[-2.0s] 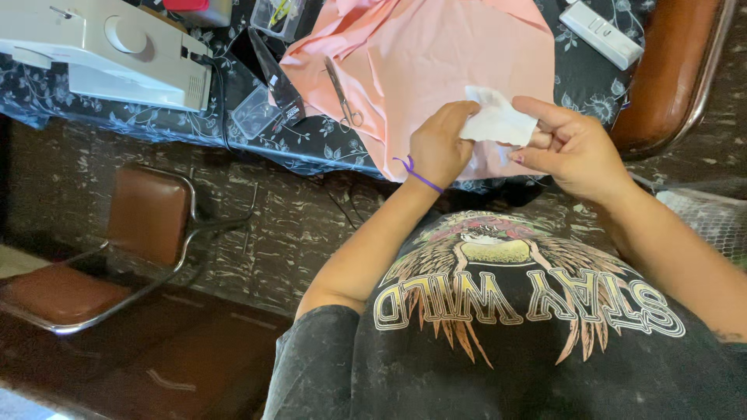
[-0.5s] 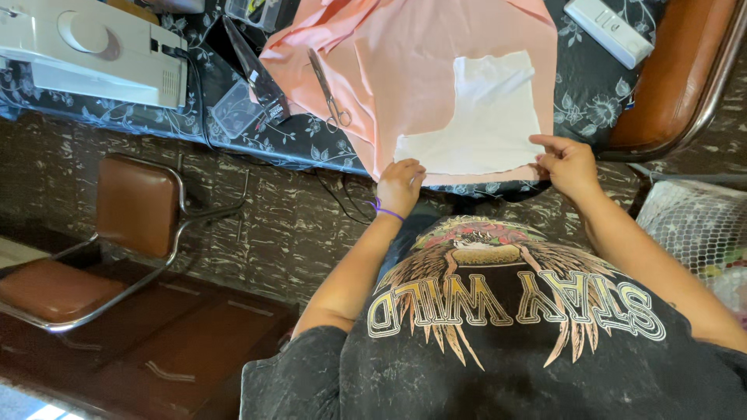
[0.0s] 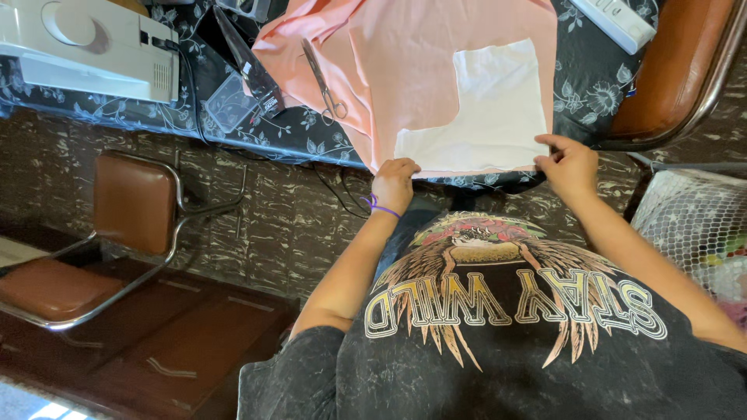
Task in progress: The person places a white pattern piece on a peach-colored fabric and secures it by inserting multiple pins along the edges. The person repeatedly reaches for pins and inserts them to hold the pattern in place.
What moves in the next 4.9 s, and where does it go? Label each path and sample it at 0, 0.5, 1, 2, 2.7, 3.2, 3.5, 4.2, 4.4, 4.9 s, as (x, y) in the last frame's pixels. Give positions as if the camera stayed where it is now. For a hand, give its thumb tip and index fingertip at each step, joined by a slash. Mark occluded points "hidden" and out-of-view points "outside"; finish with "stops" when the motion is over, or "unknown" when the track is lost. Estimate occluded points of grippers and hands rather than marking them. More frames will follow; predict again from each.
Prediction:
left hand: (410, 170)/(419, 170) (397, 159)/(393, 141) (395, 152)/(385, 139) (417, 145)/(413, 125) (467, 120)/(471, 97) (492, 129)/(490, 54) (494, 125)/(483, 52) (464, 185)/(447, 128) (446, 190)/(430, 136) (440, 191)/(425, 139)
right hand: (540, 159)/(539, 138) (528, 91)/(531, 81) (508, 54)/(510, 47) (457, 111)/(488, 63) (466, 89)/(495, 37) (474, 98)/(498, 40) (511, 67)/(539, 21) (471, 151)/(491, 102) (470, 151)/(494, 101) (460, 153)/(494, 95)

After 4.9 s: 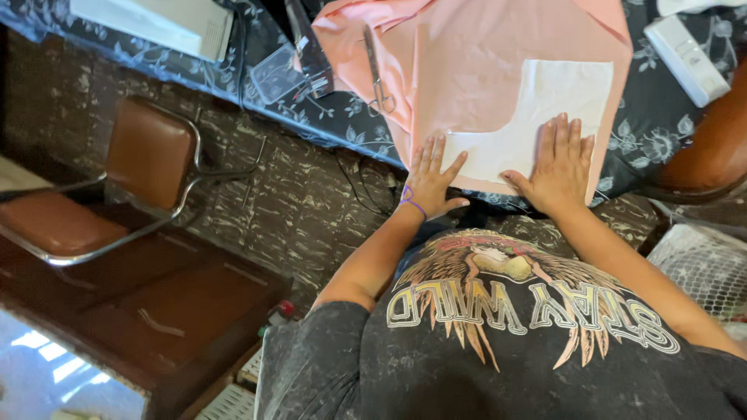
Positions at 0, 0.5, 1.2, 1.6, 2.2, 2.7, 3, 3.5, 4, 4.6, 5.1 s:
red-headed sewing pin: hidden hidden hidden hidden hidden (521, 135) (570, 175) (582, 191) hidden hidden hidden
left hand: (468, 206)/(465, 152) (439, 148)/(432, 112) outside outside outside (520, 136)/(523, 136) (563, 172)/(561, 167) (444, 154)/(432, 133) (449, 147)/(438, 124) (590, 75)/(602, 61) (599, 68)/(602, 65)
right hand: (502, 174)/(548, 123) (518, 165)/(566, 125) (515, 147)/(552, 128) (511, 142)/(547, 128) (497, 156)/(504, 151) (523, 132)/(533, 122) (581, 167)/(584, 162) (585, 192)/(593, 185) (577, 185)/(579, 187) stops

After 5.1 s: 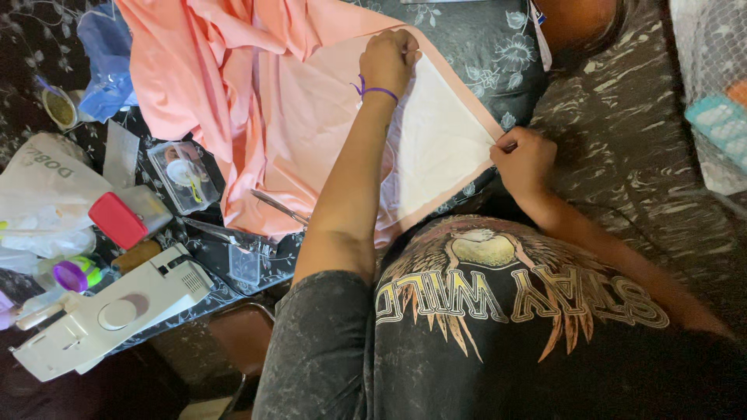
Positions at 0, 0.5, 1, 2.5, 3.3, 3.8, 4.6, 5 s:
left hand: (413, 55)/(411, 55) (415, 56)/(409, 46) (436, 101)/(430, 78) (442, 105)/(448, 94) (446, 132)/(452, 89) stops
right hand: (500, 147)/(499, 148) (500, 146)/(501, 148) (501, 145)/(502, 146) (476, 131)/(478, 128) (470, 114)/(468, 112) stops

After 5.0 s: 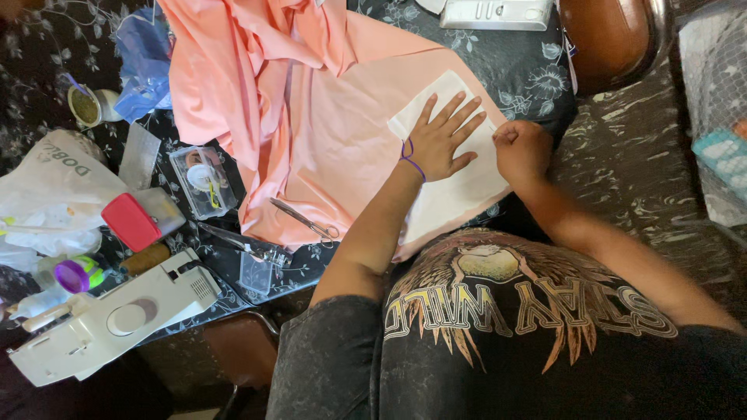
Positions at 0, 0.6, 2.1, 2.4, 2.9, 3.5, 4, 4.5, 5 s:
peach fabric: (334, 117) (334, 117) (334, 117) (334, 117) (334, 117) (334, 117) (334, 117) (349, 140) (350, 142)
left hand: (476, 156)/(485, 115) (476, 155)/(486, 114) (475, 155)/(481, 109) (476, 155)/(480, 110) (475, 156)/(481, 109) (476, 157)/(481, 110) (468, 156)/(463, 102) (409, 230)/(381, 223) (406, 225)/(397, 226)
right hand: (498, 135)/(496, 137) (494, 133)/(491, 135) (500, 132)/(507, 124) (495, 132)/(505, 126) (492, 133)/(504, 128) (489, 211)/(495, 163) (513, 212)/(505, 179) (516, 165)/(530, 156) (511, 165)/(519, 170)

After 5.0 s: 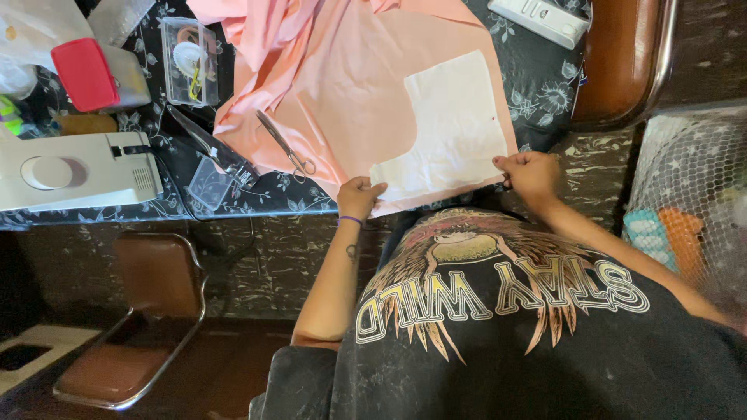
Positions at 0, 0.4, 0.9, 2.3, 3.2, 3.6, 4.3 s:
round white pin holder: (188, 56) (188, 56) (188, 56) (188, 56) (185, 39) (170, 45) (179, 43)
left hand: (383, 187)/(373, 185) (376, 187)/(364, 185) (373, 191)/(362, 187) (176, 74)/(177, 60) (163, 43)/(166, 37) (150, 52)/(153, 47) (157, 40)/(161, 50)
right hand: (499, 160)/(504, 167) (504, 156)/(506, 165) (500, 159)/(508, 166) (444, 169)/(457, 138) (436, 171)/(446, 162) (441, 174)/(449, 162) (461, 184)/(470, 174)

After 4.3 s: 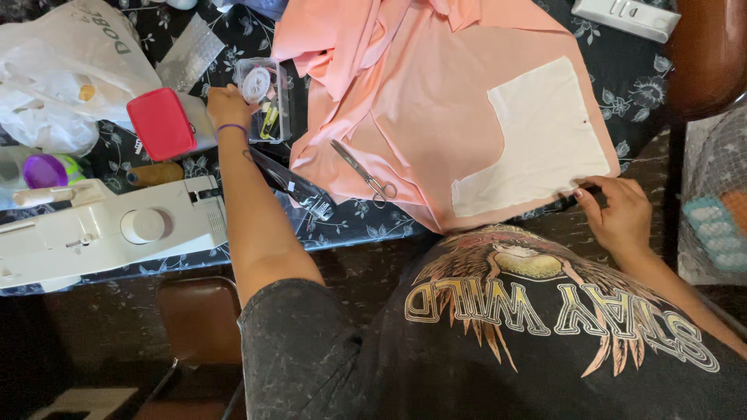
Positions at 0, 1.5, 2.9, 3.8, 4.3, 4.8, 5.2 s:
round white pin holder: (254, 85) (294, 104) stops
sewing pin: hidden (569, 109) (540, 75) (538, 75) stops
left hand: (229, 86)/(232, 95) (557, 108)/(562, 110) (547, 119)/(539, 86) stops
right hand: (579, 190)/(584, 178) (580, 99)/(578, 96) (543, 73)/(535, 77) (543, 73)/(535, 77) (538, 76)/(529, 78) stops

